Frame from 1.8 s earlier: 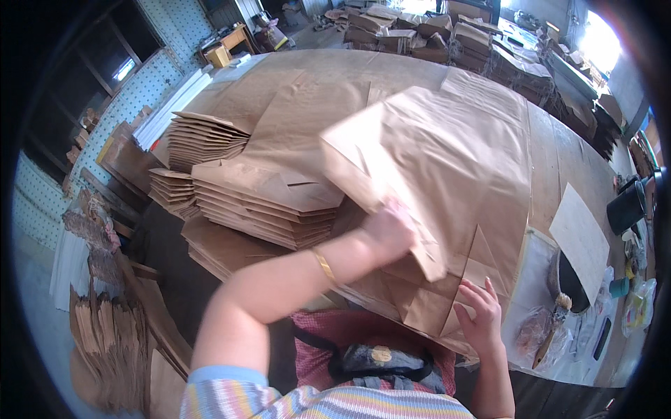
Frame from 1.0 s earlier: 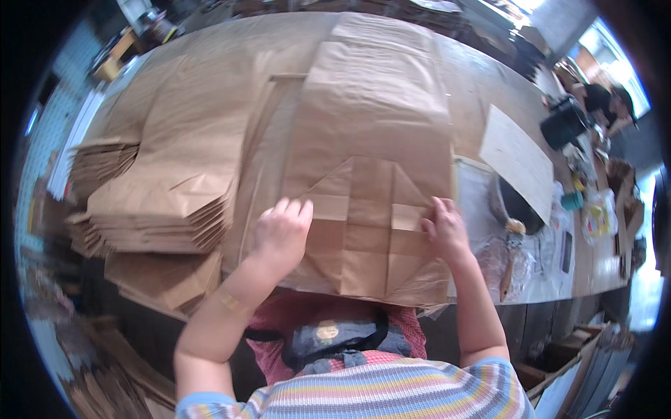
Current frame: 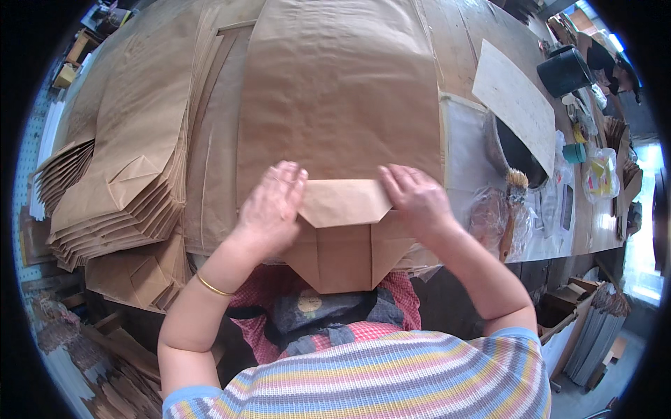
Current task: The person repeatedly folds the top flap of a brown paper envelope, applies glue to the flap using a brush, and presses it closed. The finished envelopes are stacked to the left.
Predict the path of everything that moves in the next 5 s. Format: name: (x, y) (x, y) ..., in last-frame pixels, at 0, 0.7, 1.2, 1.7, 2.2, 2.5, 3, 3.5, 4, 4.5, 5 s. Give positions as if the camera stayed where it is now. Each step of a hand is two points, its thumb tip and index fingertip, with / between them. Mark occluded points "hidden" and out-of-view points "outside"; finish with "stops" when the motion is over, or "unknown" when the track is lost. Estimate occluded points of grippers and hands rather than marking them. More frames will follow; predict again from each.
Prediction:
brown paper envelope: (344, 110) (347, 110) (350, 117) (335, 108) (341, 116) (338, 114) (336, 110) (351, 97) (357, 83) (366, 82) (343, 103)
wooden-handled glue brush: (513, 207) (513, 207) (513, 207) (513, 207) (513, 207) (513, 207) (513, 207) (513, 207) (550, 189) (537, 183) (410, 207)
left hand: (292, 205)/(295, 169) (311, 179)/(295, 154) (289, 185)/(306, 174) (322, 148)/(322, 142) (335, 170)/(332, 167) (335, 231)/(327, 222) (285, 209)/(301, 184) (304, 190)/(297, 186) (286, 234)/(294, 196) (299, 238)/(294, 164) (312, 238)/(303, 143)
right hand: (396, 196)/(389, 173) (393, 174)/(391, 165) (316, 195)/(319, 188) (352, 160)/(348, 148) (382, 248)/(378, 208) (389, 225)/(379, 204) (406, 233)/(401, 221) (404, 194)/(391, 178) (546, 191)/(548, 185) (532, 188)/(532, 179) (408, 201)/(402, 199)

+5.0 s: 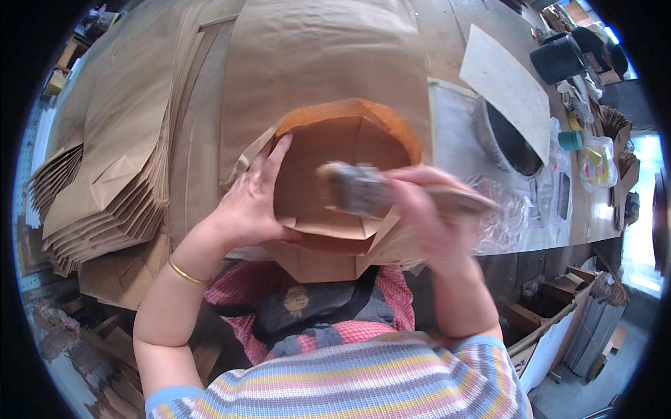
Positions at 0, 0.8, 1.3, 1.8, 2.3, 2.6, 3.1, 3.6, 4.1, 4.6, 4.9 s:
wooden-handled glue brush: (398, 193) (433, 187) (377, 165) (327, 180) (362, 179) (408, 179) (376, 108) (363, 121) (362, 243) (372, 282) (304, 244)
left hand: (299, 231)/(285, 133) (300, 223)/(290, 159) (281, 208)/(276, 196) (289, 164)/(284, 161) (295, 168)/(291, 165) (288, 166)/(291, 165) (297, 161)/(300, 164) (295, 167)/(277, 132) (300, 183)/(299, 143) (299, 180)/(294, 141) (292, 163)/(297, 140)
right hand: (395, 186)/(389, 184) (422, 183)/(419, 185) (379, 168)/(372, 157) (317, 175)/(321, 177) (345, 172)/(348, 175) (401, 169)/(405, 173) (409, 123)/(388, 107) (398, 125)/(371, 113) (370, 237)/(361, 233) (378, 294)/(368, 280) (321, 255)/(304, 239)

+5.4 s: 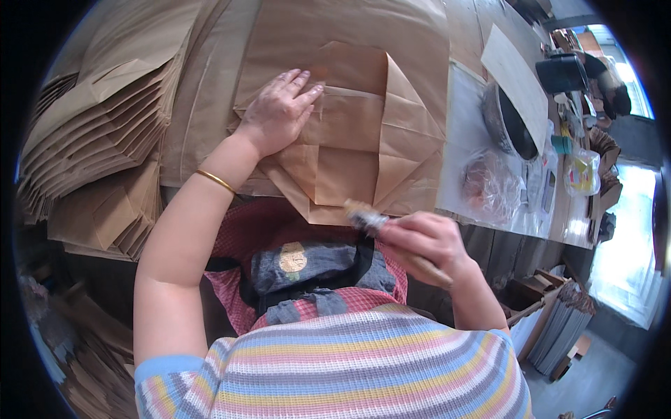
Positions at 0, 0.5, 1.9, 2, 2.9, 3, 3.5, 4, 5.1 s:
brown paper envelope: (344, 52) (344, 52) (344, 52) (362, 41) (352, 57) (352, 56) (355, 55) (348, 60) (342, 42)
wooden-handled glue brush: (393, 239) (452, 99) (513, 172) stops
left hand: (307, 106)/(317, 84) (303, 110)/(314, 90) (287, 99)/(292, 78) (288, 91)/(293, 67) (283, 159)/(306, 140) (282, 159)/(303, 142) (284, 153)/(280, 147) (315, 111)/(285, 109) (348, 136)/(355, 111)
right hand: (389, 251)/(385, 233) (444, 96)/(439, 92) (477, 185)/(479, 160) (454, 173)/(457, 143) (406, 175)/(384, 148) (411, 182)/(395, 153) (399, 168)/(404, 165) (378, 123)/(396, 134) (409, 149)/(419, 124)

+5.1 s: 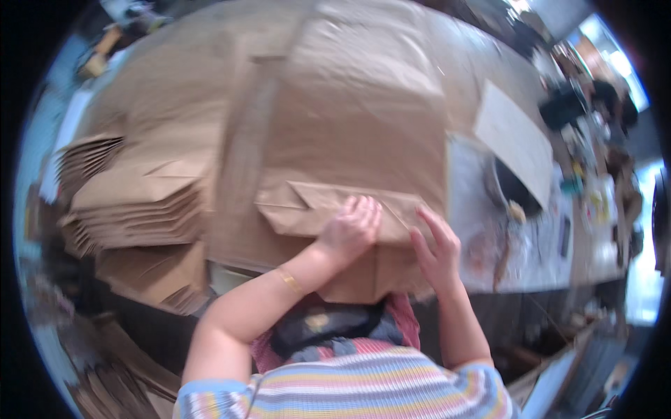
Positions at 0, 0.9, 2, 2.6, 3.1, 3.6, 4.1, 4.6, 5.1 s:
brown paper envelope: (356, 131) (164, 125) (183, 107) stops
brown paper envelope: (367, 274) (367, 274) (365, 148) (363, 149) (374, 154) (367, 149) (364, 150) (362, 147) (364, 141)
left hand: (363, 223)/(368, 200) (125, 190)/(138, 179) (302, 223)/(306, 202) (299, 225)/(304, 186) (321, 200)/(324, 184) (334, 187)/(344, 180) (353, 176)/(345, 172) (313, 250)/(316, 222) (305, 231)/(324, 212)
right hand: (413, 233)/(422, 210) (389, 226)/(386, 214) (408, 228)/(404, 207) (399, 227)/(402, 204) (387, 229)/(386, 218) (338, 232)/(342, 229) (385, 272)/(385, 262) (412, 255)/(406, 231) (407, 248)/(408, 240)

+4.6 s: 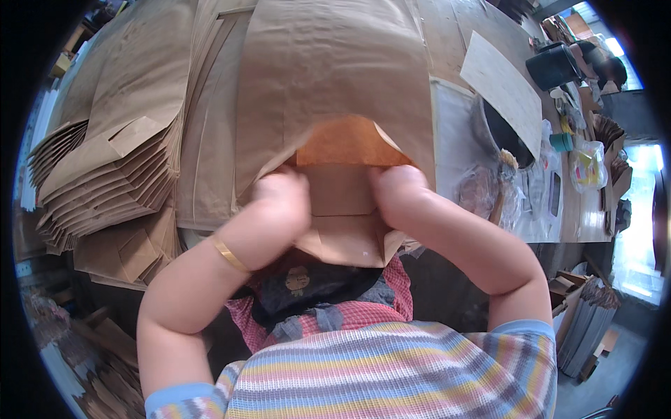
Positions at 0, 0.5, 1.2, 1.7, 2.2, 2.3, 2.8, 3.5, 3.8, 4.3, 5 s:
brown paper envelope: (335, 92) (337, 84) (356, 67) (350, 64) (353, 75) (339, 79) (328, 85) (336, 87) (333, 87) (336, 86) (339, 80)
wooden-handled glue brush: (503, 184) (503, 184) (506, 195) (538, 160) (538, 157) (502, 156) (332, 172) (354, 172) (394, 154) (334, 166) (391, 106)
left hand: (290, 207)/(292, 177) (279, 186)/(298, 165) (289, 204)/(291, 174) (277, 215)/(279, 157) (299, 214)/(298, 131) (303, 215)/(296, 126) (311, 211)/(305, 124) (279, 203)/(280, 175) (287, 185)/(286, 174) (300, 152)/(292, 148) (305, 151)/(307, 149)
right hand: (398, 206)/(390, 181) (391, 196)/(392, 188) (505, 217)/(503, 203) (535, 156)/(533, 153) (553, 151)/(546, 149) (514, 152)/(506, 150) (331, 158)/(331, 166) (350, 183)/(339, 167) (391, 157)/(386, 147) (331, 160)/(330, 164) (427, 127)/(408, 110)

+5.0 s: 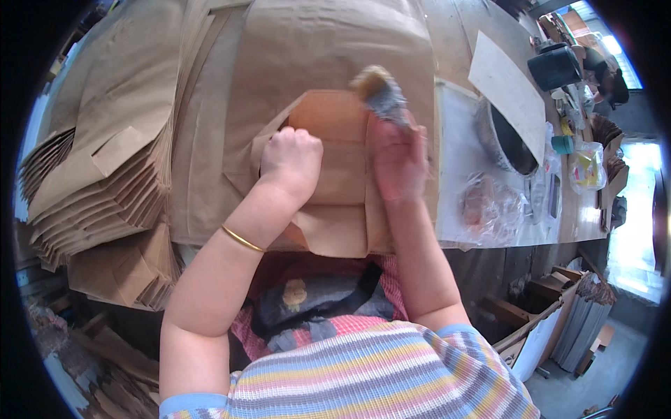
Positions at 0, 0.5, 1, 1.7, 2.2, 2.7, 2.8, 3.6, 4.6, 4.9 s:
wooden-handled glue brush: (390, 107) (376, 115) (358, 165) (370, 266) (344, 261) (384, 243) (433, 154) (326, 87) (508, 189) (508, 189)
left hand: (298, 156)/(301, 154) (289, 163)/(279, 125) (303, 178)/(299, 134) (298, 163)/(298, 129) (299, 150)/(300, 130) (291, 152)/(298, 129) (289, 154)/(297, 132) (293, 155)/(288, 136) (262, 128)/(265, 118) (264, 145)/(268, 137)
right hand: (428, 129)/(408, 111) (408, 120)/(379, 106) (379, 150)/(354, 148) (362, 275)/(355, 260) (349, 276)/(335, 260) (382, 237)/(377, 227) (415, 162)/(413, 152) (315, 86)/(323, 91) (400, 140)/(396, 132) (400, 164)/(391, 146)

